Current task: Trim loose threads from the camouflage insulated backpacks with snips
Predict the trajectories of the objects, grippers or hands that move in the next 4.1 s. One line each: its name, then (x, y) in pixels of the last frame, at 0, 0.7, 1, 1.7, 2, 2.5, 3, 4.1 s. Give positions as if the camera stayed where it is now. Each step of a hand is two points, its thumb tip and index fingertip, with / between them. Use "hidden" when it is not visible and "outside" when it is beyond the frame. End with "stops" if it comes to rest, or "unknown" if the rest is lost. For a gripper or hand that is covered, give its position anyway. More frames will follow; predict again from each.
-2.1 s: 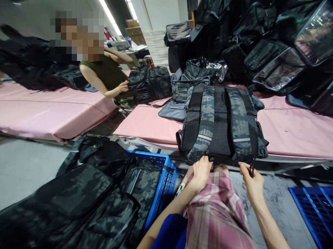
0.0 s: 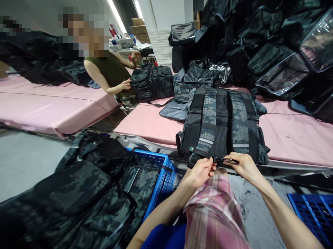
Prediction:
camouflage insulated backpack: (222, 126) (224, 125) (223, 127) (223, 126) (221, 127) (221, 128) (221, 129) (226, 152)
thread snips: (230, 161) (222, 174) (245, 168) (236, 168) (244, 169) (225, 160) (270, 156) (248, 183)
left hand: (214, 158)/(213, 161) (216, 157)/(222, 165) (224, 165)/(220, 156) (223, 165)/(218, 154) (189, 164)/(195, 162) (207, 155)/(210, 171) (187, 152)/(188, 144) (212, 39)/(227, 50)
right hand: (226, 161)/(222, 164) (223, 168)/(218, 166) (239, 166)/(244, 156) (233, 167)/(232, 164) (238, 166)/(238, 163) (221, 160)/(218, 155) (258, 153)/(262, 146) (242, 180)/(243, 171)

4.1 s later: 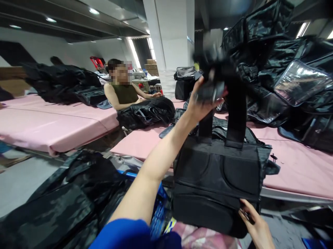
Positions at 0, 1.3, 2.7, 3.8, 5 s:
camouflage insulated backpack: (219, 176) (219, 178) (215, 178) (211, 176) (213, 174)
thread snips: (246, 214) (248, 170) (216, 159) (214, 158) (256, 207)
left hand: (202, 90)/(213, 95) (228, 149)/(221, 156) (176, 160)/(177, 162) (175, 161)/(176, 163) (193, 148)/(195, 144)
right hand: (239, 211)/(240, 200) (248, 170)/(249, 167) (216, 159)/(218, 158) (218, 159)/(218, 158) (250, 199)/(254, 194)

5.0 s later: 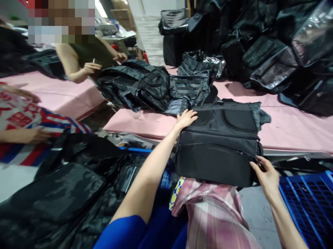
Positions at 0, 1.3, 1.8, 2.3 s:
camouflage insulated backpack: (219, 142) (214, 142) (226, 146) (227, 148)
thread snips: (259, 165) (292, 184) (268, 167) (238, 148)
left hand: (197, 118)/(198, 114) (176, 160)/(176, 157) (122, 134)/(126, 130) (216, 141)/(218, 146)
right hand: (254, 159)/(257, 155) (281, 179)/(279, 177) unknown

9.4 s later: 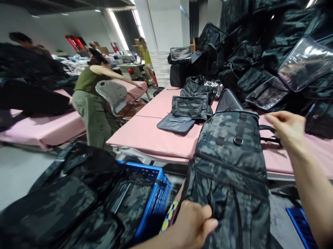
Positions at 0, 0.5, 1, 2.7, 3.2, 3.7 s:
camouflage insulated backpack: (229, 176) (233, 144) (230, 138) hidden hidden hidden
left hand: (212, 220)/(200, 224) (213, 99)/(208, 101) (208, 92)/(207, 93) unknown

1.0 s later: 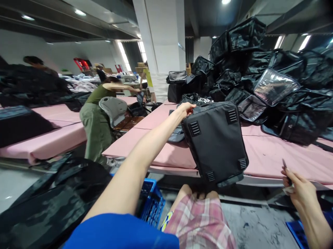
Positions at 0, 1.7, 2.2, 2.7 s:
camouflage insulated backpack: (215, 142) hidden hidden outside

